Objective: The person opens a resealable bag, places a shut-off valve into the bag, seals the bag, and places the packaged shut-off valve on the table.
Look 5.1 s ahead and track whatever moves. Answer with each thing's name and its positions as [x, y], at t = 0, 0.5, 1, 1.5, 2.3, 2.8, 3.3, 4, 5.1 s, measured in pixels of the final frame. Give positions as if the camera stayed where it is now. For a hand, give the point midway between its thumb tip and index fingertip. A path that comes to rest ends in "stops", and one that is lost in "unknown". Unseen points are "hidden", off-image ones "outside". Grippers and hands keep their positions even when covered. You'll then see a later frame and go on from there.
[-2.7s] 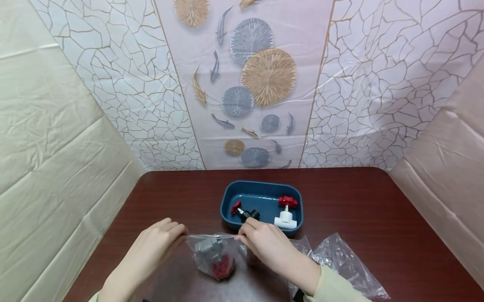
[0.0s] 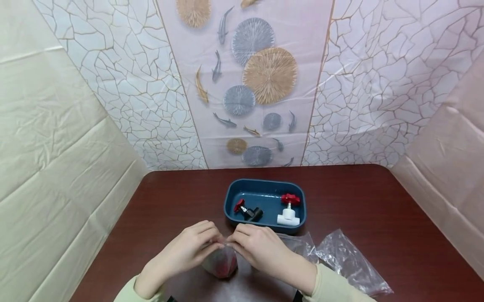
silver valve with red handwheel in a clear bag: [220, 260] [219, 259] [221, 260] [217, 254] [214, 238] [217, 240] [222, 234] stops
clear resealable bag: [302, 249] [302, 249] [302, 249] [302, 249] [302, 249] [302, 249] [302, 249] [312, 277] [312, 268]
left hand: [229, 243] [228, 244] [228, 240] [202, 239] [202, 222] [208, 223] [227, 209] [310, 280] [308, 276]
right hand: [233, 242] [233, 243] [235, 240] [235, 239] [240, 217] [242, 220] [285, 199] [319, 272] [318, 275]

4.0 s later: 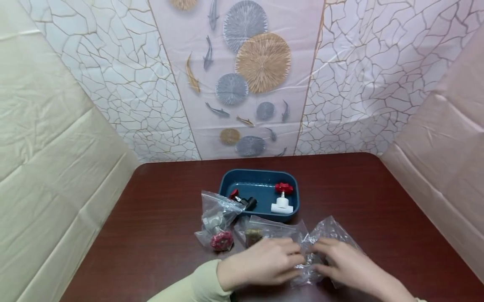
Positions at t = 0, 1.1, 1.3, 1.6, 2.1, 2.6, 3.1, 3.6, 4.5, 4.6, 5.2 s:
black valve with red handwheel: [244, 201] [244, 201] [244, 201] [244, 201] [244, 201] [244, 201] [240, 201] [250, 197] [308, 171] [312, 184] [310, 210]
clear resealable bag: [306, 261] [305, 253] [303, 247] [293, 235] [283, 238] [286, 241] [288, 244] [292, 244] [295, 235] stops
left hand: [304, 264] [301, 261] [302, 245] [296, 230] [279, 217] [276, 223] [279, 225] [283, 227] [290, 217] [289, 216] [286, 207]
right hand: [312, 256] [311, 260] [308, 243] [299, 240] [293, 248] [256, 197] [248, 203] [256, 203] [300, 171] [303, 181] [305, 209]

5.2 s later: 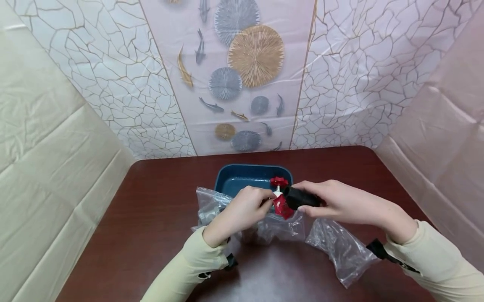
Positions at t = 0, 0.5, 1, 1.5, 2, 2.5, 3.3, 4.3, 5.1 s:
black valve with red handwheel: [294, 201] [290, 209] [292, 213] [284, 211] [296, 211] [296, 218] [308, 222] [299, 236] [294, 237]
clear resealable bag: [287, 226] [287, 224] [289, 227] [276, 219] [290, 218] [292, 223] [307, 223] [298, 235] [293, 236]
left hand: [281, 201] [285, 200] [290, 200] [290, 193] [295, 197] [300, 201] [302, 210] [298, 225] [289, 221]
right hand: [299, 201] [295, 208] [297, 213] [290, 209] [297, 211] [305, 217] [318, 202] [313, 221] [294, 223]

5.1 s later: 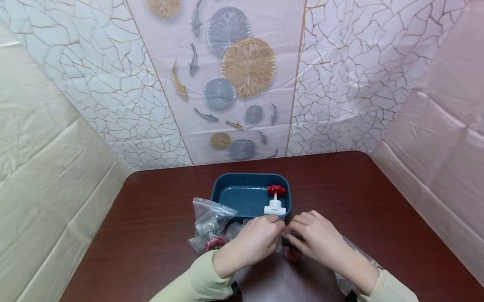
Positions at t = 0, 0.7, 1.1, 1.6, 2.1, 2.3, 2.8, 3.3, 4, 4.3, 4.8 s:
clear resealable bag: [349, 263] [349, 263] [349, 263] [349, 263] [349, 263] [349, 263] [349, 263] [339, 232] [294, 188] [274, 181] [235, 195]
left hand: [286, 230] [283, 232] [283, 231] [283, 229] [279, 220] [280, 219] [283, 223] [305, 226] [292, 198] [260, 187] [231, 183]
right hand: [291, 232] [289, 235] [293, 236] [304, 236] [301, 230] [299, 230] [323, 243] [355, 237] [307, 190] [301, 177] [275, 201]

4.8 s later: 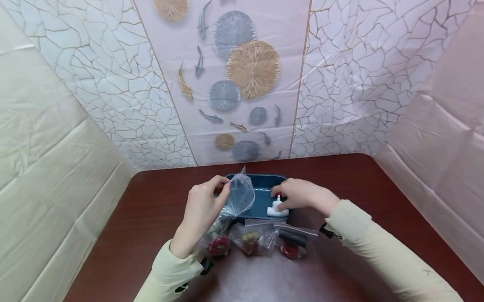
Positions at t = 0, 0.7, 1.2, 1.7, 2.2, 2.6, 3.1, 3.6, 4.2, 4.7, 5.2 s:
white valve with red handwheel: [278, 206] [268, 201] [273, 194] [272, 196] [272, 152] [248, 177] [247, 192] [242, 201] [236, 229] [245, 273] [250, 274]
clear resealable bag: [239, 194] [232, 193] [231, 192] [231, 190] [231, 190] [231, 196] [233, 198] [237, 197] [227, 233] [243, 272] [247, 274]
left hand: [234, 183] [229, 183] [231, 183] [232, 181] [233, 181] [235, 179] [241, 179] [249, 184] [239, 204] [249, 244] [254, 247]
right hand: [278, 202] [271, 207] [272, 188] [274, 191] [280, 151] [261, 177] [254, 196] [249, 199] [254, 231] [269, 277] [270, 264]

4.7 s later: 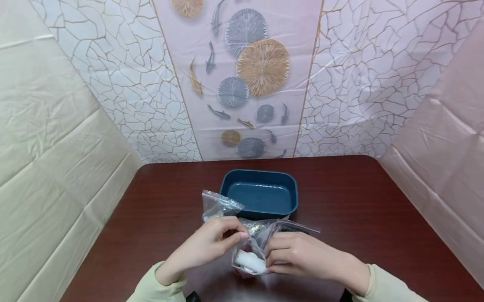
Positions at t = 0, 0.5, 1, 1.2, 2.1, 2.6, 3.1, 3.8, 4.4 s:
white valve with red handwheel: [249, 263] [253, 265] [254, 264] [252, 262] [260, 261] [259, 263] [258, 267] [260, 264] hidden
left hand: [253, 236] [257, 240] [245, 253] [242, 248] [244, 245] [247, 245] [246, 246] [242, 248] unknown
right hand: [271, 268] [273, 256] [276, 255] [280, 254] [282, 239] [253, 242] [252, 241] [259, 241] unknown

